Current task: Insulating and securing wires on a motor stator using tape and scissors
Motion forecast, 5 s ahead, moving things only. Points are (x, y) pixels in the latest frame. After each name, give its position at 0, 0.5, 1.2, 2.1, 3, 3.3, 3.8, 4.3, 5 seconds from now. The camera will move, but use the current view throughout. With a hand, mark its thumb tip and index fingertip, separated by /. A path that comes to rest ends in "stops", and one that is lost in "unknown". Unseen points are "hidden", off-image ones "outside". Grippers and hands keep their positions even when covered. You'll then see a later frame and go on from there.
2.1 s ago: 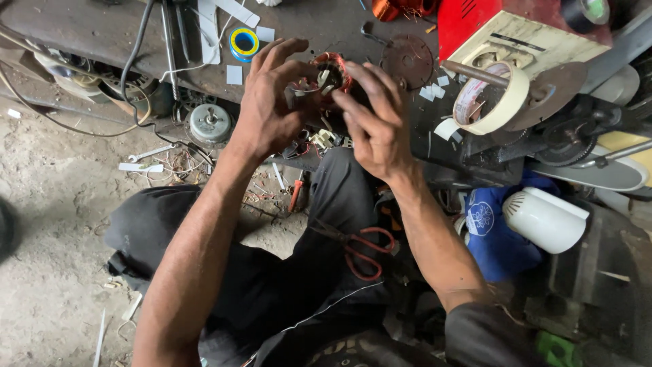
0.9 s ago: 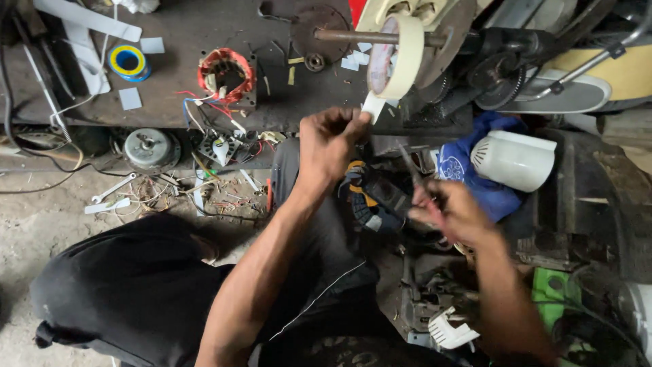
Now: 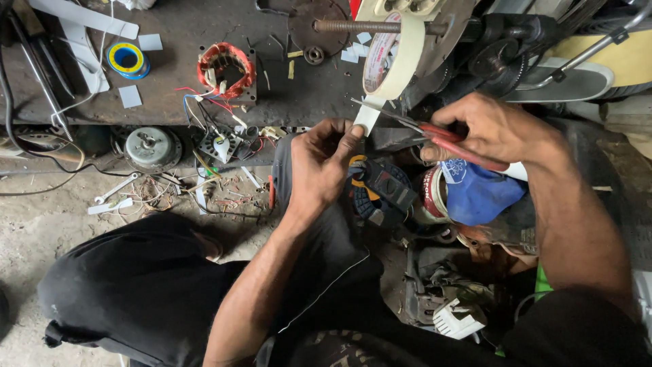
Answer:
red-handled scissors: (430, 133) (329, 236) (305, 241) (305, 241) (305, 241) (305, 241) (305, 241) (305, 241) (316, 233)
piece of masking tape: hidden (283, 177) (283, 108) (210, 93) (210, 93) (203, 93) (201, 93) (202, 88) (235, 82)
left hand: (358, 133)/(361, 137) (276, 183)/(281, 184) (213, 147)/(196, 116) (230, 93)/(156, 45) (220, 94)/(144, 42) (219, 95)/(142, 43) (161, 98)/(108, 64) (174, 104)/(134, 72) (280, 133)/(275, 122)
right hand: (442, 160)/(458, 154) (349, 227)/(345, 221) (290, 110)/(295, 109) (235, 95)/(236, 89) (236, 86)/(248, 77) (236, 87)/(225, 83) (214, 102)/(221, 91) (219, 103)/(223, 94) (334, 235)/(328, 219)

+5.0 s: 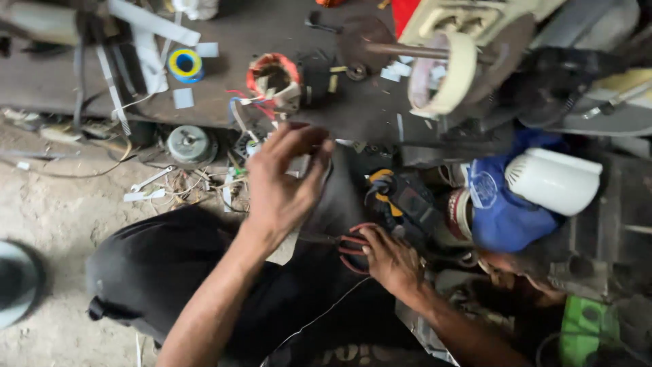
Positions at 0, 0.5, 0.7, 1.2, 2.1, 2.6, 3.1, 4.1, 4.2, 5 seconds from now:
red-handled scissors: (346, 244) (372, 244) (408, 215) (471, 172) (467, 174) (473, 192) (509, 202) (491, 179) (487, 172) (413, 191)
masking tape roll: (442, 73) (438, 79) (437, 81) (443, 87) (454, 71) (454, 71) (454, 71) (448, 89) (448, 87) (445, 69)
left hand: (336, 147)/(331, 136) (428, 123)/(425, 129) (424, 130)/(424, 138) (409, 162)/(407, 169) (365, 166)/(365, 167) (362, 155)/(359, 172) (445, 151)/(438, 119) (420, 160)/(426, 155) (414, 163)/(420, 158) (342, 170)/(340, 171)
right hand: (364, 247)/(359, 231) (373, 254)/(383, 247) (404, 231)/(413, 227) (461, 200)/(480, 187) (466, 209)/(473, 182) (489, 228)/(476, 195) (513, 241)/(503, 208) (512, 211)/(505, 199) (505, 202)/(503, 193) (420, 220)/(431, 201)

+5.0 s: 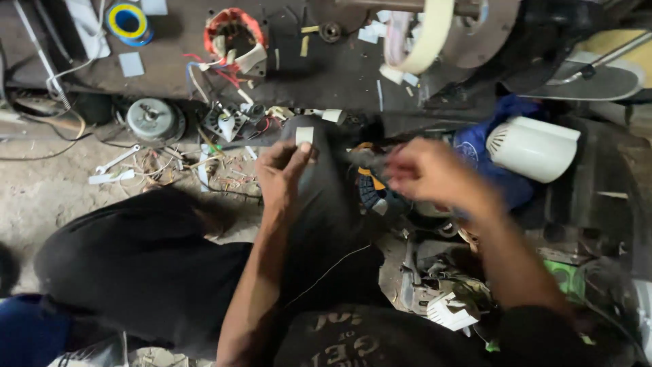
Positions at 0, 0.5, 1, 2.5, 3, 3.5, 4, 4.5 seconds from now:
red-handled scissors: (389, 166) (336, 201) stops
masking tape roll: (420, 31) (420, 31) (297, 13) outside stops
piece of masking tape: (305, 136) (312, 114) (305, 113) stops
motor stator with red windings and wires: (235, 40) (235, 40) (235, 40) (204, 62) (206, 60) (211, 56) stops
left hand: (312, 144)/(311, 146) (304, 112)/(295, 114) (273, 193)/(280, 191) (174, 95)/(169, 83) (178, 94)/(170, 85) (191, 100)/(170, 81) (190, 99)/(174, 79) (202, 95)/(189, 80)
right hand: (396, 194)/(406, 175) (372, 151)/(383, 133) (303, 58)/(308, 50) (197, 75)/(178, 54) (205, 75)/(185, 54) (212, 69)/(199, 48) (229, 113)/(225, 97) (237, 91)/(230, 82)

